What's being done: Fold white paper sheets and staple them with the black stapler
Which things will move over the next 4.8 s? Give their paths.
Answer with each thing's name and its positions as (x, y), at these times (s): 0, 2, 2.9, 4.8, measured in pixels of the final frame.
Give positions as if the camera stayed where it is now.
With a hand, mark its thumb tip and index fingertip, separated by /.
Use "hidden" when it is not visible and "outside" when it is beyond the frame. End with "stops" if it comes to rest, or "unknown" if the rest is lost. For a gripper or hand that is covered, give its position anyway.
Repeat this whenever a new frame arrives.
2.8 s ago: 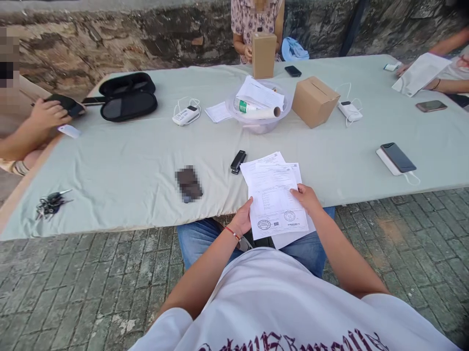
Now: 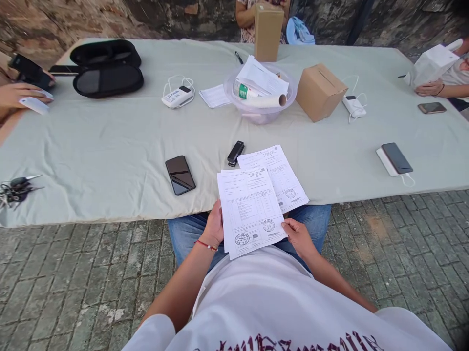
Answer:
left hand: (226, 198)/(238, 197) (230, 208)/(230, 200) (221, 201)/(229, 200) (229, 214)/(232, 211)
right hand: (282, 223)/(279, 227) (338, 196)/(336, 196) (281, 220)/(283, 219) (249, 243)/(252, 247)

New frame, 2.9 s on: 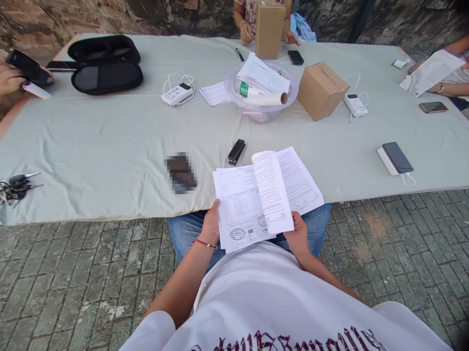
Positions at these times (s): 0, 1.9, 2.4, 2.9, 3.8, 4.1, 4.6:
stack of white printed paper sheets: (248, 205) (244, 209) (245, 211) (243, 210) (249, 210) (248, 208) (266, 157)
left hand: (222, 200)/(230, 198) (230, 212)/(232, 210) (234, 212)/(238, 207) unknown
right hand: (281, 219)/(283, 217) (250, 241)/(252, 245) (256, 240)/(258, 245) (261, 234)/(259, 238) (273, 207)/(269, 209) (272, 214)/(268, 211) (281, 197)/(278, 192)

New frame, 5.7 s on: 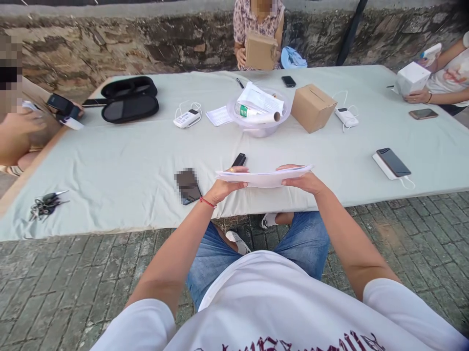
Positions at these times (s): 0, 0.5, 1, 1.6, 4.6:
stack of white printed paper sheets: (264, 177) (268, 168) (274, 173) (265, 182) (263, 218)
left hand: (249, 185)/(248, 169) (252, 186)/(251, 176) (256, 190)/(255, 183) (252, 201)/(253, 195) (239, 186)/(239, 192)
right hand: (282, 183)/(277, 170) (282, 179)/(279, 172) (280, 186)/(278, 176) (280, 200)/(277, 194) (275, 181)/(271, 180)

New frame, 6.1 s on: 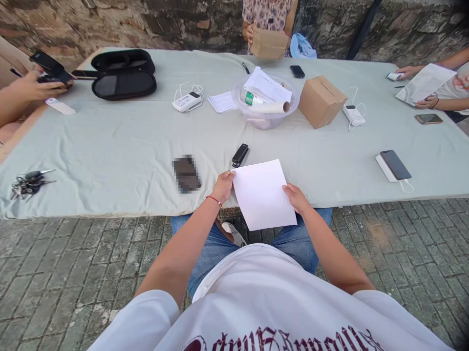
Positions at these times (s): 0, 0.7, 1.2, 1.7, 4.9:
right hand: (282, 186)/(277, 188) (281, 187)/(279, 178) (281, 186)/(281, 176) (279, 185)/(275, 187) (230, 151)/(231, 144)

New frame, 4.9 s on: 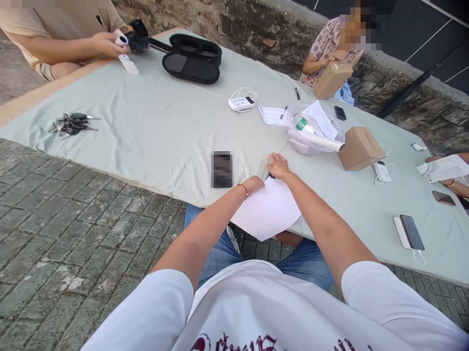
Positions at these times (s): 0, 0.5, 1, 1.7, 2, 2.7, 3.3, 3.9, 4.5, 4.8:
stack of white printed paper sheets: hidden (268, 208) (275, 209) (295, 227) (356, 240) (291, 225) (302, 228) (292, 230) (288, 229) (285, 229)

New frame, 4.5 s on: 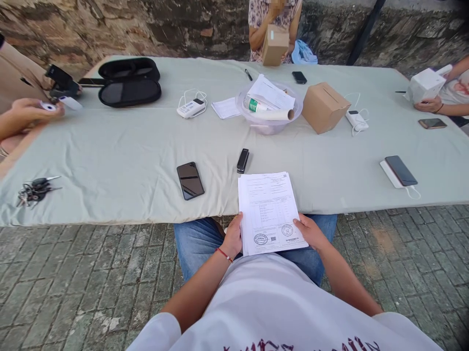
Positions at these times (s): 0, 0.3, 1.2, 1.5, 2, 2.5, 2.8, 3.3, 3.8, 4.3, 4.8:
stack of white printed paper sheets: (270, 213) (269, 214) (263, 222) (265, 222) (263, 222) (262, 218) (263, 218) (265, 216) (264, 217) stops
right hand: (293, 219)/(286, 215) (301, 216)/(298, 215) (276, 179)/(274, 183) (279, 181)/(276, 184) (274, 182)/(271, 186) (290, 173)/(282, 176) (298, 182)/(277, 184) (285, 191)/(279, 191) (289, 184)/(288, 184) (286, 184)/(289, 187) (283, 183)/(285, 186)

